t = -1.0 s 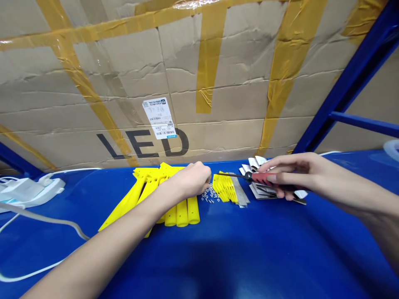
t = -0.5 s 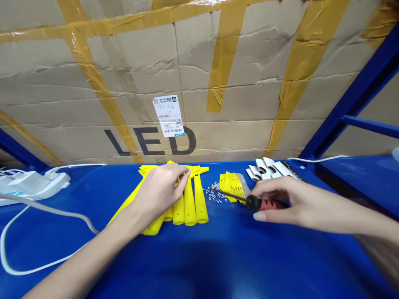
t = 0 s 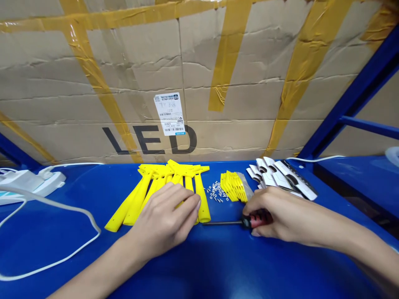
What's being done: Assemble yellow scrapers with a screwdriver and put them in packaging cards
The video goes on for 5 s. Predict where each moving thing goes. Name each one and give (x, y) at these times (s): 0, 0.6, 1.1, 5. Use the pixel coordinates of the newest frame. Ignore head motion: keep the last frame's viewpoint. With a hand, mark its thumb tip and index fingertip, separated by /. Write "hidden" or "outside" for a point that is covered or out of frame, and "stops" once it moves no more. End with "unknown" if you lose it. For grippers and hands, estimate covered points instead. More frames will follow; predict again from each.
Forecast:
left hand: (197, 202)/(201, 202) (199, 211)/(200, 205) (195, 206)/(194, 198) unknown
right hand: (256, 231)/(254, 230) (241, 193)/(269, 208) (237, 198)/(255, 213) unknown

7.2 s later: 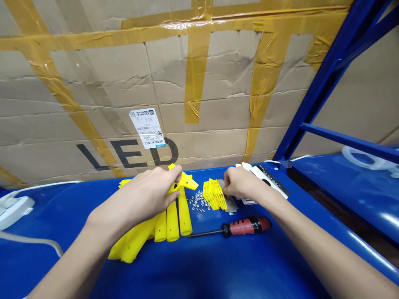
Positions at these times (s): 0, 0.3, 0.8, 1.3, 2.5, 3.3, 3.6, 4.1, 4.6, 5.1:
yellow scraper handle: (153, 212) (153, 213) (154, 215) (161, 208) (181, 193) stops
metal scraper blade: hidden hidden hidden (227, 195) (212, 192) (202, 190) (201, 192) (200, 194) (200, 198) (208, 191)
yellow clamp plate: hidden hidden hidden hidden hidden (222, 187) (224, 182) (219, 173) (204, 190) (202, 192)
left hand: (178, 189)/(174, 185) (178, 191)/(175, 187) (179, 194)/(183, 180) (186, 203)/(187, 197) (195, 197)/(189, 193) (186, 195)/(185, 193) (185, 197)/(182, 195) (184, 200)/(181, 197) (182, 199)/(179, 195) (188, 196)/(184, 192)
right hand: (224, 190)/(230, 189) (223, 188)/(229, 187) (223, 187)/(228, 186) (228, 189)/(225, 183) (205, 187)/(204, 171) (226, 193)/(218, 183) (228, 184)/(220, 170) (211, 178)/(226, 179) (199, 196)/(207, 177) (195, 195)/(193, 185)

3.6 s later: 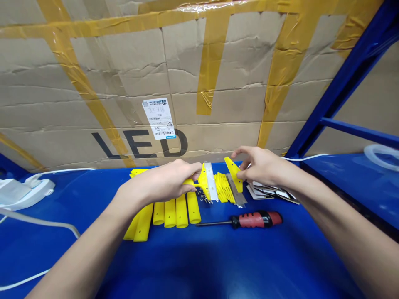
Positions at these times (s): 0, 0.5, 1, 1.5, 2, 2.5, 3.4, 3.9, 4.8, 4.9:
yellow scraper handle: (184, 183) (184, 184) (184, 184) (186, 181) (181, 175) (168, 180) (174, 190) (164, 180) stops
metal scraper blade: (211, 182) (210, 184) (210, 188) (219, 181) (213, 178) (196, 186) (204, 204) (192, 186) (186, 185) (185, 185)
yellow clamp plate: (234, 174) (231, 164) (214, 180) (212, 181) (207, 177) (190, 186) (197, 202) (185, 185) (180, 184) (179, 184)
left hand: (195, 186)/(193, 184) (194, 189)/(191, 186) (192, 188)/(190, 184) (199, 185)/(195, 181) (196, 180)/(204, 170) (180, 186)/(187, 179) (185, 198)/(197, 190) (173, 186)/(182, 178) (169, 185)/(176, 178) (168, 185)/(175, 178)
right hand: (238, 177)/(231, 162) (223, 168)/(238, 170) (210, 185)/(217, 168) (207, 183)/(203, 175) (210, 174)/(210, 176) (222, 197)/(218, 201) (209, 182)/(208, 187) (208, 180)/(204, 180) (204, 189)/(201, 191) (206, 187)/(202, 189)

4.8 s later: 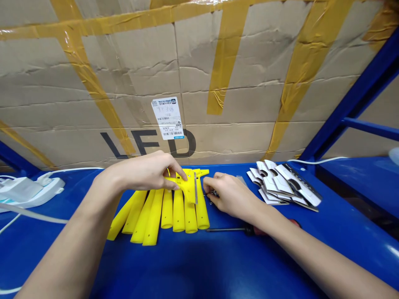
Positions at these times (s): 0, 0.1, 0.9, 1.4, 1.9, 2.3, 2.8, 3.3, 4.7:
yellow scraper handle: (171, 181) (170, 181) (174, 184) (176, 187) (179, 182) (174, 179) (174, 179) (174, 179) (188, 177)
metal scraper blade: (196, 188) (195, 188) (198, 192) (201, 195) (201, 191) (200, 188) (200, 185) (201, 185) (221, 182)
yellow clamp plate: (190, 187) (188, 187) (192, 191) (194, 194) (200, 189) (198, 183) (193, 185) (194, 185) (214, 184)
small silver nut: hidden hidden hidden hidden (202, 189) (198, 184) (193, 187) (194, 187) (213, 185)
left hand: (178, 187)/(185, 180) (178, 188)/(184, 180) (180, 189)/(187, 182) (182, 193)/(191, 186) (191, 189)/(199, 182) (187, 183)/(194, 176) (182, 183)/(188, 177) (183, 184)/(189, 178) (201, 180)/(219, 178)
right hand: (214, 192)/(211, 195) (216, 190)/(212, 192) (216, 188)/(212, 190) (215, 186)/(209, 182) (209, 188)/(213, 192) (214, 188)/(206, 187) (210, 194)/(207, 193) (216, 192)/(207, 188) (212, 180)/(224, 174)

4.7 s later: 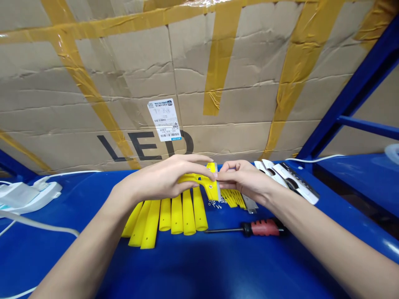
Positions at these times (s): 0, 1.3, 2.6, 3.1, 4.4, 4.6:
yellow scraper handle: (186, 179) (175, 185) (175, 211) (169, 239) (172, 244) (172, 242)
metal scraper blade: (218, 183) (208, 152) (204, 163) (196, 177) (192, 183) (193, 184)
left hand: (199, 182)/(217, 180) (198, 167)/(202, 156) (198, 178)/(197, 168) (191, 200)/(183, 186) (191, 204)/(185, 192) (192, 204)/(185, 194)
right hand: (210, 182)/(222, 175) (214, 169)/(215, 167) (214, 173)/(218, 159) (233, 198)/(229, 200) (227, 206)/(221, 204) (225, 206)/(218, 204)

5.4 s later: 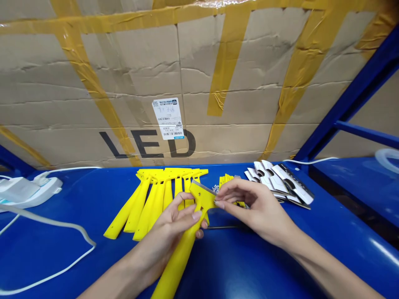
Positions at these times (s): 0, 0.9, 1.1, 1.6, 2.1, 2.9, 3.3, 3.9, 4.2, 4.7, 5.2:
red and black screwdriver: (237, 227) (237, 227) (237, 227) (256, 225) (265, 200) (259, 198) (260, 188) (255, 191) (236, 183) (235, 182) (233, 181)
yellow scraper handle: (185, 243) (186, 256) (181, 254) (181, 245) (178, 241) (180, 243) (188, 243) (185, 241) (177, 234) (175, 234) (170, 233)
metal scraper blade: (205, 188) (214, 194) (212, 190) (207, 186) (201, 184) (200, 185) (200, 185) (194, 179) (184, 174) (183, 174) (180, 172)
small silver screw: hidden (225, 215) (220, 206) (215, 199) (209, 197) (207, 197) (208, 197) (202, 190) hidden hidden hidden
small silver screw: hidden (210, 204) (203, 196) (197, 190) (192, 189) (194, 190) (196, 193) (190, 187) (181, 182) (181, 181) (178, 182)
left hand: (204, 210)/(195, 199) (213, 226)/(204, 210) (205, 214)/(197, 200) (203, 209)/(193, 193) (198, 204)/(191, 192) (200, 206)/(191, 195) (206, 208)/(189, 200) (206, 205)/(184, 195) (196, 199)/(175, 189) (193, 197)/(174, 188) (192, 199)/(173, 189)
right hand: (217, 202)/(217, 198) (210, 206)/(211, 183) (226, 194)/(225, 177) (259, 234)/(254, 219) (276, 205)/(265, 193) (267, 201)/(264, 184) (284, 188)/(282, 179) (282, 192)/(274, 173) (258, 181)/(252, 165) (257, 169)/(257, 169) (254, 179)/(253, 161)

